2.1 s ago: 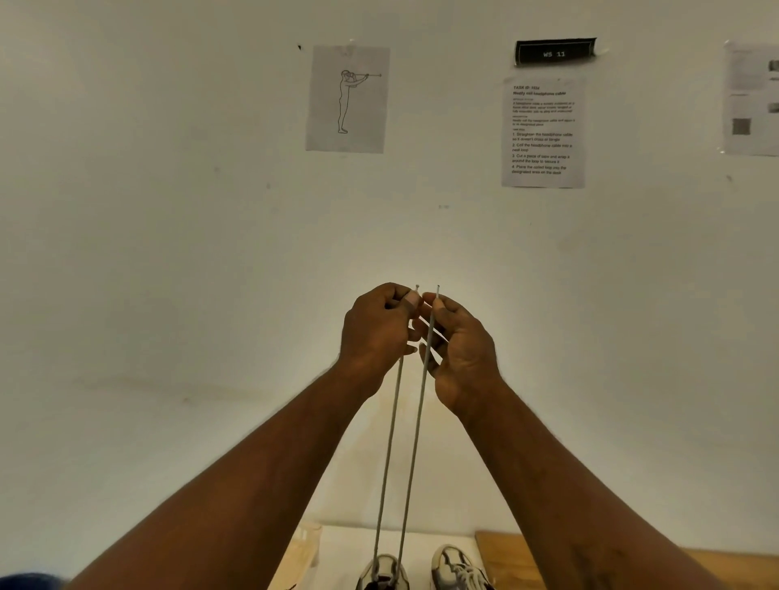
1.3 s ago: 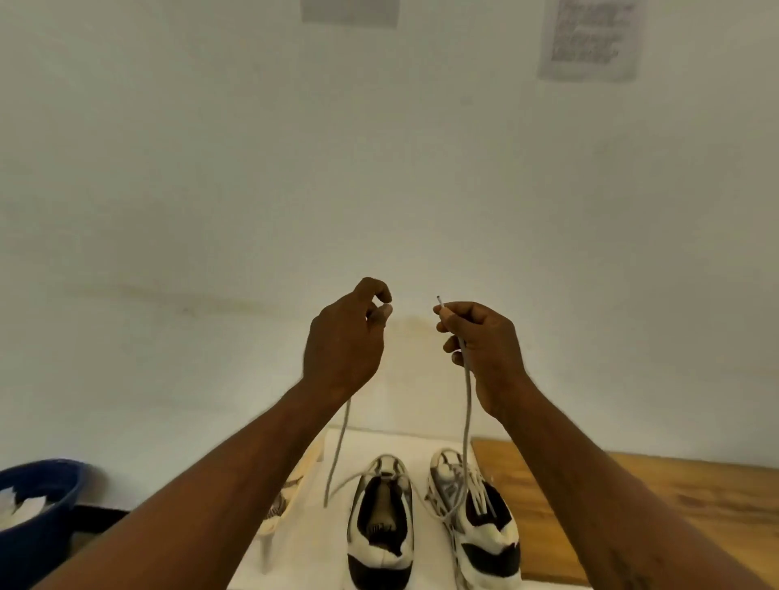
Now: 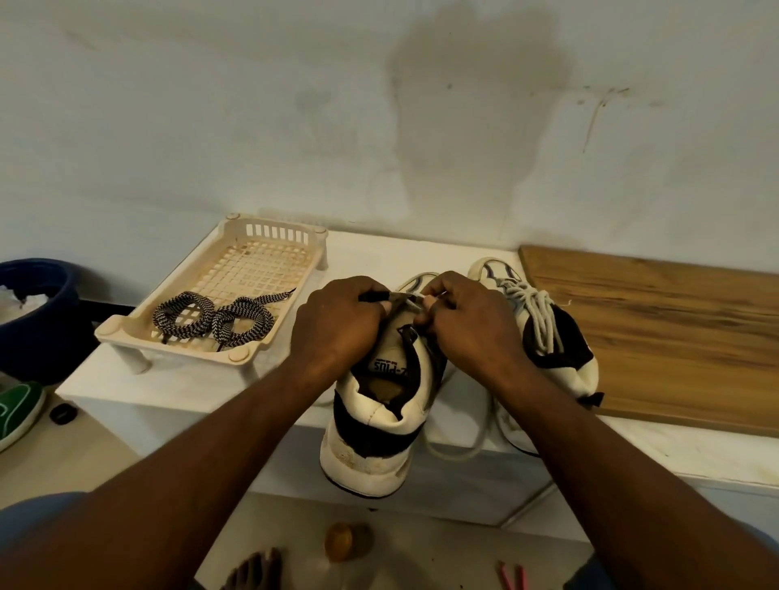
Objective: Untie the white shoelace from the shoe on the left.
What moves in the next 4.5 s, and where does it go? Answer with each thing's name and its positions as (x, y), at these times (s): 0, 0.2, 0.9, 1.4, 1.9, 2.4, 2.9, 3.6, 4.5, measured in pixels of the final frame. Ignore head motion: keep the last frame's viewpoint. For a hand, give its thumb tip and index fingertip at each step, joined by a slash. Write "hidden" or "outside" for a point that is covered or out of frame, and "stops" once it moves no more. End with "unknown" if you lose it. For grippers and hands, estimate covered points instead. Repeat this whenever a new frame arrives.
white shoelace: (411, 298) (413, 302) (408, 303) (420, 315) (379, 298) (388, 305) (365, 316) (370, 310) (391, 306)
white and black sneaker: (385, 389) (385, 396) (386, 403) (384, 402) (384, 403) (383, 403) (391, 405) stops
left hand: (389, 300)/(396, 294) (388, 307)/(396, 302) (381, 280)/(401, 301) (402, 300)/(405, 307) (333, 238)/(342, 245) (379, 299)/(379, 309) (362, 283)/(347, 283) (373, 280)/(361, 282) (384, 303)/(381, 311)
right hand: (429, 299)/(422, 300) (420, 308)/(416, 306) (407, 308)/(407, 308) (412, 318)/(416, 299) (410, 314)/(416, 297) (412, 312)/(416, 295) (410, 309)/(415, 298) (402, 310)/(408, 298) (404, 314)/(411, 300)

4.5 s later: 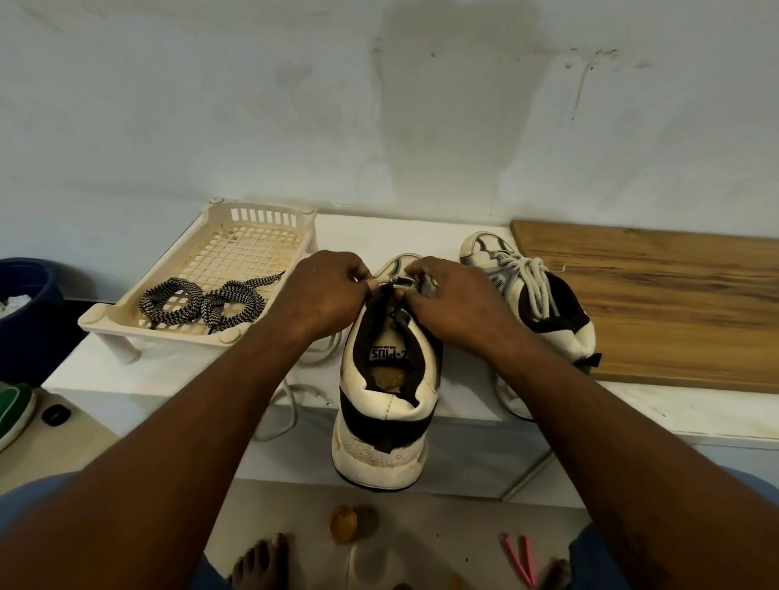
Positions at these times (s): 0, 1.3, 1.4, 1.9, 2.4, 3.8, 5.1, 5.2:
white shoelace: (383, 280) (384, 266) (380, 258) (388, 275) (390, 263) (412, 285) stops
white and black sneaker: (387, 375) (387, 375) (387, 375) (387, 375) (387, 375) (386, 375) (369, 383) (367, 384)
left hand: (376, 277)/(373, 286) (330, 292)/(339, 283) (347, 263)/(357, 250) (396, 248)/(406, 248) (363, 269)/(366, 270) (403, 273)/(403, 278) (395, 295)/(394, 309) (395, 295)/(389, 311)
right hand: (397, 287)/(404, 273) (460, 211)/(438, 210) (445, 221)/(429, 218) (426, 236)/(427, 244) (442, 242)/(431, 242) (430, 290)/(420, 297) (424, 302)/(408, 301) (426, 289)/(408, 301)

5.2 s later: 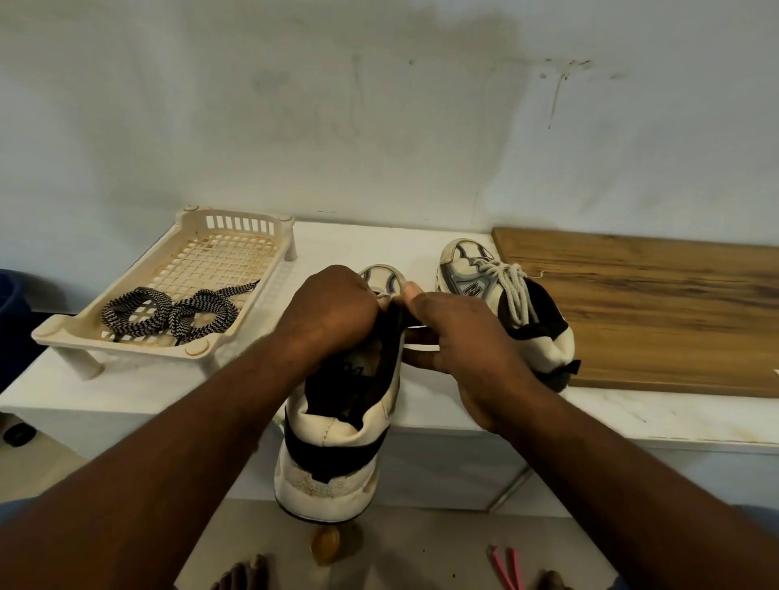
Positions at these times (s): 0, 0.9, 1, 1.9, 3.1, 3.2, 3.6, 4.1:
left hand: (373, 303)/(367, 319) (365, 308)/(381, 310) (362, 315)/(381, 316) (372, 296)/(364, 312) (372, 319)/(385, 321) (367, 321)/(383, 322) (367, 313)/(384, 317) (372, 315)/(389, 314)
right hand: (403, 296)/(385, 308) (365, 344)/(386, 304) (364, 345)/(384, 308) (367, 352)/(378, 316) (369, 348)/(376, 318) (368, 349)/(374, 320) (375, 348)/(374, 323) (373, 348)/(378, 325)

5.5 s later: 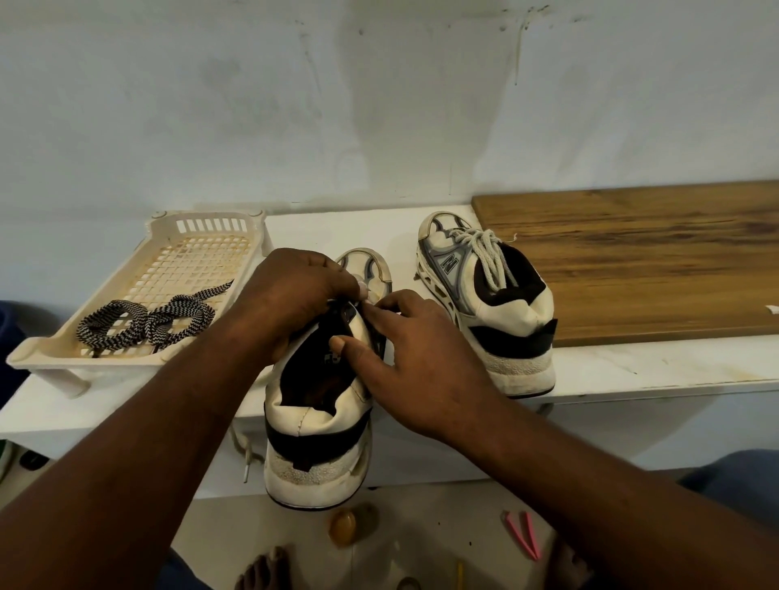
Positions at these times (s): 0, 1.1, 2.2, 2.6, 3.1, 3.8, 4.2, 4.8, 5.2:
white shoelace: (363, 298) (363, 286) (368, 272) (357, 287) (368, 293) (381, 299) (382, 284) (335, 295) (304, 373)
left hand: (362, 293)/(356, 291) (357, 288)/(358, 277) (325, 296)/(315, 289) (327, 293)/(317, 287) (328, 291)/(308, 288) (317, 283)/(316, 286) (331, 280)/(322, 276) (311, 241)/(322, 231) (307, 256)/(325, 254)
right hand: (341, 333)/(352, 309) (377, 292)/(372, 284) (400, 205)/(392, 226) (378, 290)/(376, 281) (371, 251)/(389, 258) (379, 282)/(374, 299) (387, 242)/(359, 239) (380, 235)/(383, 247) (326, 268)/(325, 254)

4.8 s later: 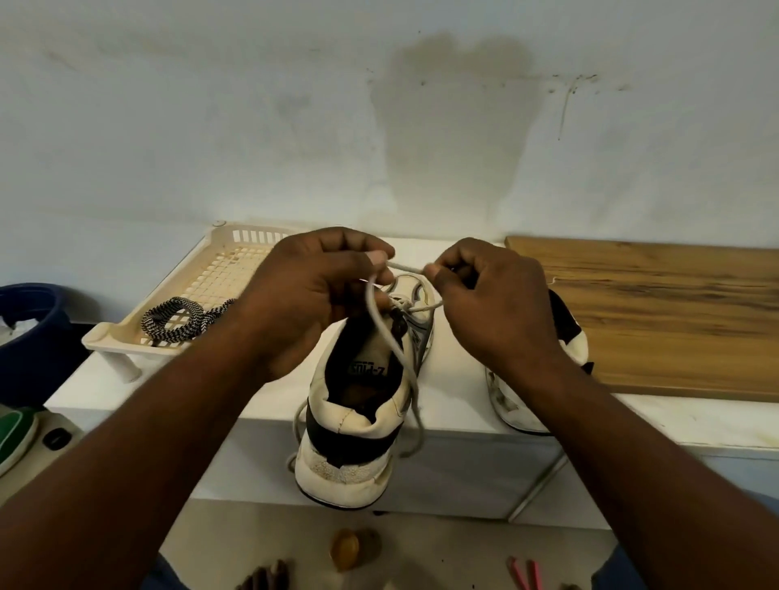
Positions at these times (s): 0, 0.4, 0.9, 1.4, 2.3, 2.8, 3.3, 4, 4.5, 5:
white shoelace: (387, 316) (353, 384) (385, 291) (395, 289) (400, 299) (424, 386) (423, 398) (421, 407) (426, 405) (431, 400)
left hand: (376, 265)/(385, 258) (367, 278)/(384, 278) (368, 285)/(382, 282) (373, 280)/(379, 282) (378, 306)/(373, 307) (353, 303)/(363, 302) (349, 305)/(358, 305) (358, 313)/(366, 302) (364, 313)/(365, 303) (354, 289)/(358, 298)
right hand: (432, 266)/(433, 277) (383, 291)/(383, 278) (379, 295)/(378, 276) (394, 285)/(394, 279) (416, 280)/(407, 279) (385, 292)/(386, 300) (370, 300)/(375, 310) (373, 304)/(375, 312) (375, 309)/(377, 318) (373, 304)/(383, 302)

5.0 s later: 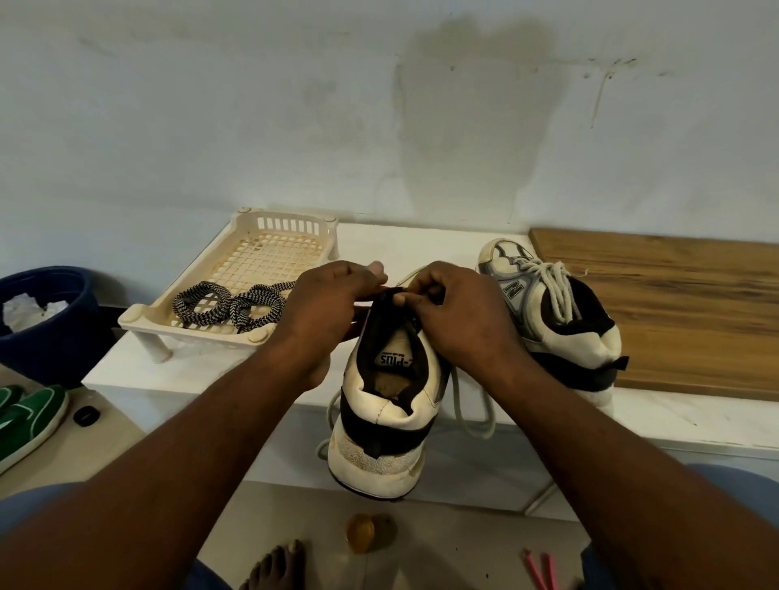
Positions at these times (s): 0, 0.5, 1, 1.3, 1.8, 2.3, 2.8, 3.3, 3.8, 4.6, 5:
white shoelace: (456, 389) (399, 287) (373, 279) (391, 287) (363, 292) (379, 275) (370, 294) (369, 304) (362, 329) (360, 316) (362, 314)
white and black sneaker: (388, 383) (388, 383) (404, 369) (409, 368) (409, 364) (411, 365) (405, 369) stops
left hand: (381, 276)/(385, 286) (382, 281)/(390, 294) (321, 222)/(324, 219) (369, 278)/(361, 307) (322, 229)/(323, 250) (356, 222)/(359, 242) (376, 285)/(366, 309) (354, 304)/(382, 298) (369, 288)/(372, 294) (382, 223)/(401, 207) (367, 257)/(383, 251)
right hand: (399, 292)/(409, 290) (392, 290)/(408, 278) (433, 285)/(444, 276) (426, 290)/(443, 283) (430, 286)/(451, 286) (431, 287)/(449, 293) (422, 288)/(436, 293) (422, 298)/(436, 305) (421, 293)/(422, 264) (382, 265)/(408, 260) (423, 241)/(431, 240)

